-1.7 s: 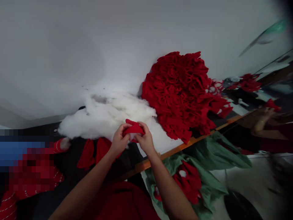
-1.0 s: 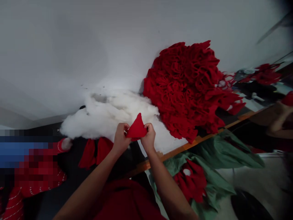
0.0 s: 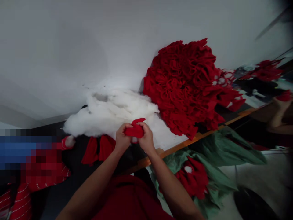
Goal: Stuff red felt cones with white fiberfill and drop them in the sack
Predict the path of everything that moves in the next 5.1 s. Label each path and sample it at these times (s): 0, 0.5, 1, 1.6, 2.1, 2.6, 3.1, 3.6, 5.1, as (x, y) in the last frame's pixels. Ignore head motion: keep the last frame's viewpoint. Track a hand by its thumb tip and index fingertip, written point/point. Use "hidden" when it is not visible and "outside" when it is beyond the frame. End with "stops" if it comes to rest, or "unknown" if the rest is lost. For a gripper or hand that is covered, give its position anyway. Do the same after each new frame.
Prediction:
red felt cone: (135, 130) (139, 129) (135, 128) (132, 127) (132, 126) (132, 133) (129, 131) (134, 133) (136, 129)
left hand: (130, 133)/(133, 128) (128, 126)/(135, 126) (130, 122)/(133, 120) (128, 120)/(131, 120) (133, 127)/(136, 124) (130, 122)/(130, 118) (124, 117)/(130, 118) (128, 119)/(134, 120) (134, 135)/(136, 126)
right hand: (138, 132)/(136, 125) (143, 130)/(142, 122) (135, 137)/(130, 129) (132, 137)/(129, 131) (135, 133)/(133, 128) (132, 143)/(127, 131) (135, 145)/(127, 138) (131, 140)/(130, 127) (141, 137)/(139, 128)

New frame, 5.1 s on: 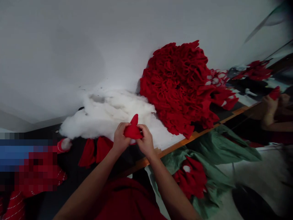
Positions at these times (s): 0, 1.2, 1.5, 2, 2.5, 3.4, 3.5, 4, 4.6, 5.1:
red felt cone: (133, 130) (134, 129) (134, 131) (133, 130) (129, 131) (106, 142) (108, 144) (129, 131) (132, 132) (135, 135)
tuft of white fiberfill: hidden hidden hidden hidden hidden hidden (124, 136) (129, 137) (140, 141) (139, 139)
left hand: (130, 136)/(132, 126) (128, 135)/(128, 125) (130, 135)/(132, 130) (126, 132)/(130, 126) (125, 120)/(126, 118) (106, 136)/(105, 134) (106, 139)/(105, 136) (131, 127)/(132, 128) (129, 124)/(137, 128) (134, 127)/(138, 130)
right hand: (138, 137)/(135, 128) (138, 135)/(140, 130) (137, 136)/(139, 129) (140, 132)/(139, 127) (139, 136)/(141, 134) (121, 145)/(120, 133) (125, 141)/(121, 135) (130, 134)/(128, 132) (145, 141)/(141, 140) (141, 140)/(140, 130)

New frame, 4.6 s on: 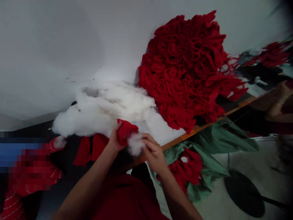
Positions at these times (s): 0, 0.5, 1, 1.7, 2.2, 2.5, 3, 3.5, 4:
red felt cone: (127, 131) (130, 135) (130, 129) (130, 132) (129, 133) (130, 134) (148, 138) (174, 143) (201, 161)
tuft of white fiberfill: (136, 144) (135, 140) (133, 133) (131, 134) (131, 136) (131, 136) (151, 139) hidden hidden
left hand: (124, 122)/(132, 127) (129, 126)/(134, 129) (129, 135)/(126, 128) (128, 137)/(125, 128) (125, 136)/(124, 133) (125, 138)/(123, 132) (130, 135)/(136, 137) (179, 143)/(173, 136) (209, 166)/(203, 156)
right hand: (141, 145)/(136, 143) (138, 140)/(137, 129) (139, 132)/(138, 129) (139, 133)/(137, 128) (135, 136)/(135, 130) (138, 136)/(138, 132) (158, 139)/(160, 137) (179, 156)/(179, 147) (213, 179)/(211, 172)

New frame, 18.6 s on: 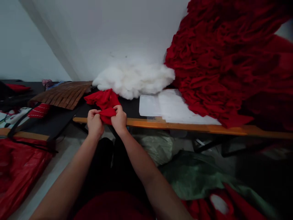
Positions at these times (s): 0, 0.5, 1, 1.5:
red felt cone: (107, 115) (129, 114) (125, 126) (123, 130)
left hand: (101, 115)/(97, 112) (131, 120)/(125, 117) (119, 129)/(118, 124) (120, 135)/(118, 129)
right hand: (115, 114)/(112, 109) (131, 115)/(130, 109) (130, 124)/(128, 119) (129, 128)/(128, 121)

